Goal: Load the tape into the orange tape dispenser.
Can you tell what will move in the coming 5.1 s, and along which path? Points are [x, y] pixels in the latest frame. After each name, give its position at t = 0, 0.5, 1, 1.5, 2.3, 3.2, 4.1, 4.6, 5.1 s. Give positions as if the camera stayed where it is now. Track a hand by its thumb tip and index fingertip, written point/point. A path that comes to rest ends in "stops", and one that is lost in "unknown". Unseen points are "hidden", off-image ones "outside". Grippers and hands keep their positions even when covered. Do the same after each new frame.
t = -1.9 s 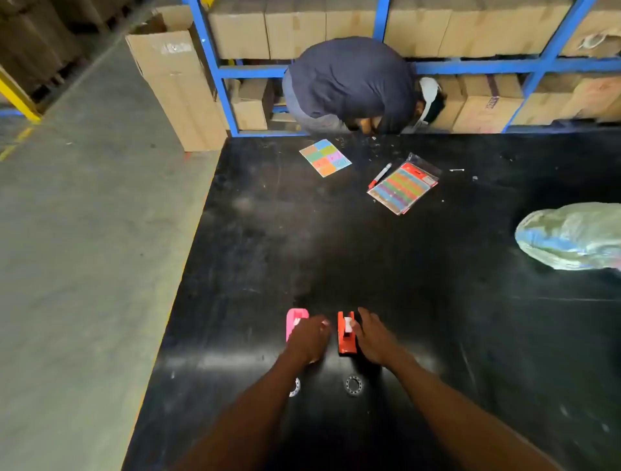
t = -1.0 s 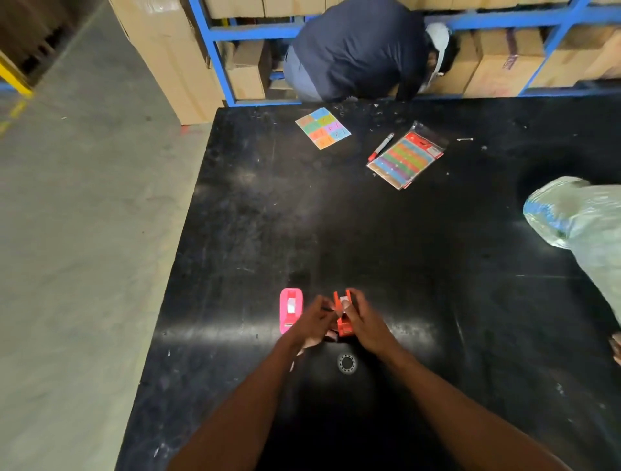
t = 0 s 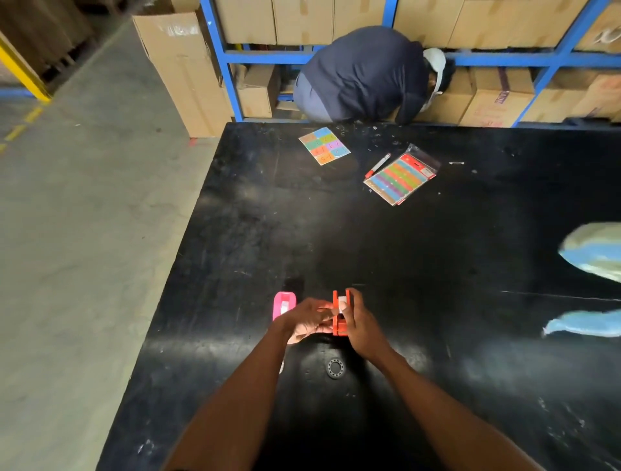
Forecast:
orange tape dispenser body: [344, 315] [340, 318] [340, 318] [370, 314] [362, 315] [371, 322] [398, 330] [389, 337] [383, 343]
orange dispenser side cover: [335, 313] [331, 317] [331, 317] [317, 316] [321, 317] stops
small clear tape roll: [343, 304] [338, 306] [337, 307] [366, 303] [359, 302] [367, 310] [368, 362] [365, 367] [365, 367]
small clear tape roll: [335, 368] [335, 368] [335, 368] [335, 368] [335, 368] [335, 368] [335, 368] [337, 368] [348, 349]
left hand: [341, 311]/[345, 316] [337, 315]/[341, 319] [335, 317]/[341, 317] [319, 318]/[317, 321] [329, 319]/[308, 309] [365, 315]/[363, 304] [372, 371]/[369, 354] [352, 386]/[339, 350] [365, 360]/[343, 342]
right hand: [342, 300]/[346, 291] [338, 303]/[341, 293] [338, 307]/[341, 290] [368, 300]/[368, 293] [363, 298]/[359, 294] [372, 307]/[369, 296] [400, 318]/[398, 304] [389, 327]/[388, 314] [383, 330]/[380, 320]

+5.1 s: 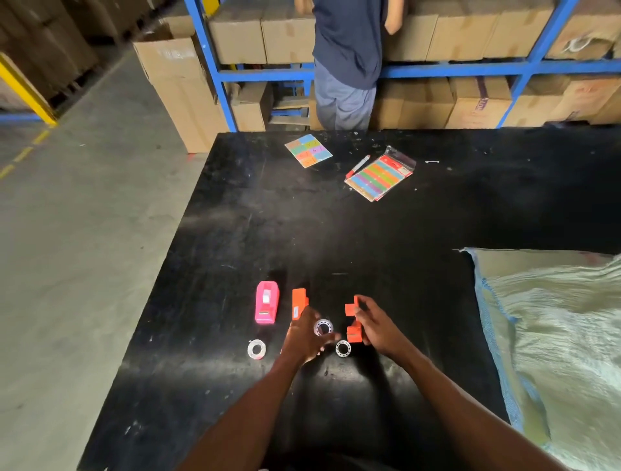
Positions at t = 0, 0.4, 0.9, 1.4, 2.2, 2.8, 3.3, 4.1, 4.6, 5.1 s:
orange tape dispenser body: [355, 320] [351, 319] [344, 320] [338, 317] [340, 304] [342, 302] [337, 305] [318, 307] [301, 305] [291, 292]
orange dispenser side cover: [299, 304] [299, 304] [299, 304] [300, 301] [301, 298] [322, 301] [320, 301] [306, 304] [289, 302] [278, 289]
small clear tape roll: [323, 328] [335, 315] [332, 309] [331, 303] [337, 294] [340, 292] [334, 293] [316, 295] [301, 292] [293, 279]
left hand: [339, 338]/[319, 322] [336, 314]/[329, 315] [333, 322]/[328, 321] [333, 320]/[316, 299] [309, 303]/[293, 293] [329, 301]/[315, 287] [325, 292]/[328, 283] [308, 297]/[313, 284] [292, 305]/[296, 284] [283, 288]/[287, 269]
right hand: [355, 308]/[352, 300] [349, 305]/[348, 298] [342, 304]/[339, 299] [337, 303]/[329, 297] [342, 291]/[337, 282] [347, 290]/[342, 281] [339, 292]/[334, 286] [317, 292]/[313, 282] [304, 289]/[298, 280] [296, 279]/[292, 268]

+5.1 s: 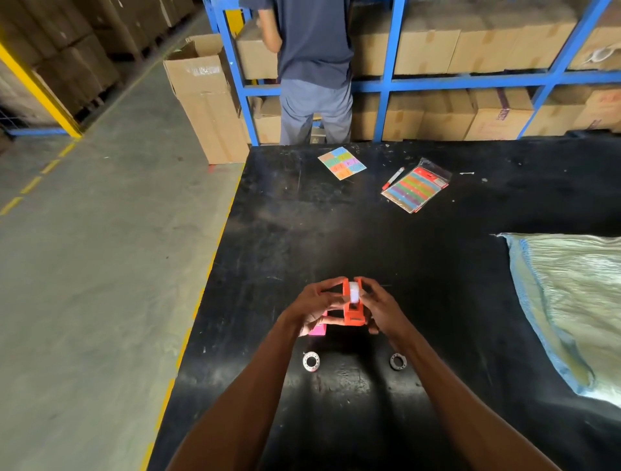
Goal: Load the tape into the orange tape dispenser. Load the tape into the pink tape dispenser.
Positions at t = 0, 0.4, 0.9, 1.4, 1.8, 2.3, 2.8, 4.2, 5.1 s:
small clear tape roll: [354, 292] [357, 301] stops
left hand: [350, 301]/[349, 282] [352, 314]/[356, 297] [353, 323]/[356, 310] [352, 323]/[352, 297] [354, 327]/[351, 294] [352, 323]/[349, 295] [352, 314]/[355, 300] [351, 328]/[347, 288] [321, 303]/[312, 295]
right hand: [360, 292]/[354, 281] [363, 301]/[359, 287] [360, 305]/[357, 296] [364, 299]/[362, 289] [360, 310]/[358, 295] [358, 295]/[360, 302] [360, 324]/[361, 326] [362, 330]/[360, 334] [347, 308]/[349, 312]

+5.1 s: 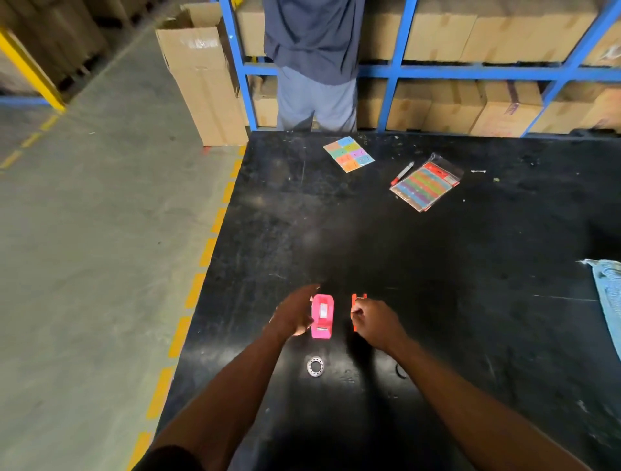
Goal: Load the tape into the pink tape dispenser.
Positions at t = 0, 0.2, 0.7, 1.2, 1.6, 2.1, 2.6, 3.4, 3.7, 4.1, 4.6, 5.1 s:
small clear tape roll: [323, 311] [323, 311] [324, 311] [323, 309] [321, 314] [328, 325] [336, 362] [335, 366] stops
small whitish tape roll: [315, 366] [315, 366] [315, 366] [315, 366] [315, 366] [315, 366] [315, 366] [314, 368] [318, 343] [323, 337] [319, 330] [319, 330]
small plastic tape spindle: hidden hidden hidden hidden [317, 312] [320, 325] [312, 324] [298, 330] [300, 335] [314, 337] [313, 331] [314, 331]
left hand: [329, 308]/[318, 297] [305, 333]/[305, 293] [332, 329]/[329, 311] [321, 336]/[324, 294] [312, 316]/[318, 309] [326, 328]/[326, 321] [311, 326]/[313, 322] [296, 331]/[298, 327] [297, 333]/[300, 332] [314, 337]/[316, 335] [307, 333]/[310, 330] [311, 334]/[313, 328]
right hand: [356, 315]/[358, 318] [342, 315]/[342, 316] [324, 315]/[323, 300] [323, 312]/[324, 304] [323, 315]/[323, 311] [327, 329]/[331, 330] [333, 368]/[336, 361] [305, 375]/[313, 355] [311, 357]/[316, 340] [322, 354]/[323, 331] [316, 346]/[319, 326] [319, 344]/[319, 321]

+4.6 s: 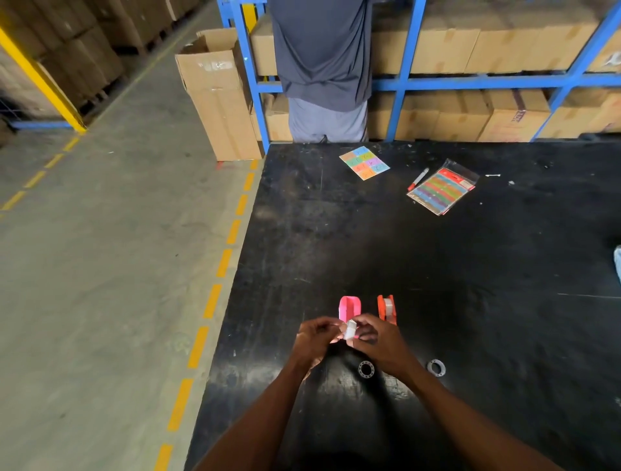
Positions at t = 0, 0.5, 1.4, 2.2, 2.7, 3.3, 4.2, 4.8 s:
small whitish tape roll: [350, 329] [350, 329] [352, 316] [352, 310] stops
small plastic tape spindle: [345, 329] [347, 329] [349, 316] hidden hidden hidden hidden hidden
left hand: [340, 332]/[342, 329] [344, 333]/[345, 327] [342, 320]/[344, 317] [343, 323]/[343, 297] [343, 322]/[342, 297] [344, 321]/[343, 296] stops
right hand: [349, 344]/[351, 324] [352, 342]/[350, 321] [353, 321]/[351, 308] [353, 310]/[354, 303] [354, 304]/[351, 301] [355, 330]/[355, 334] [361, 349]/[356, 342] [361, 351]/[356, 338]

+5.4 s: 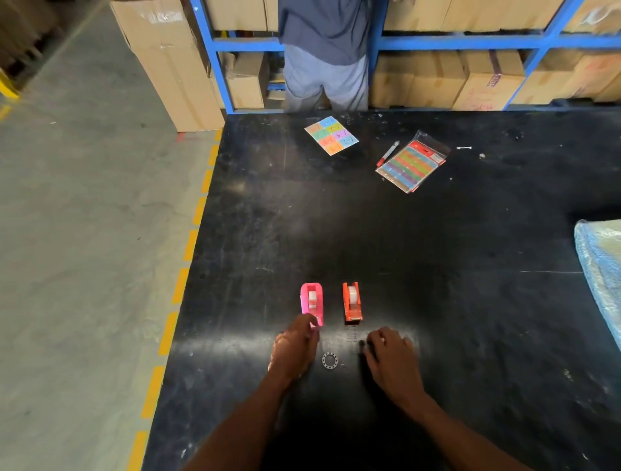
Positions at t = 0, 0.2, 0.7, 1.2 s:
small clear tape roll: [400, 350] [400, 349] [352, 338] [280, 314]
small clear tape roll: [330, 360] [329, 360] [296, 338] [252, 313]
left hand: [316, 328]/[313, 323] [335, 374]/[339, 350] [301, 346]/[302, 344] [253, 322]/[253, 303]
right hand: [367, 354]/[370, 348] [396, 365]/[394, 340] [353, 351]/[351, 339] [287, 324]/[284, 308]

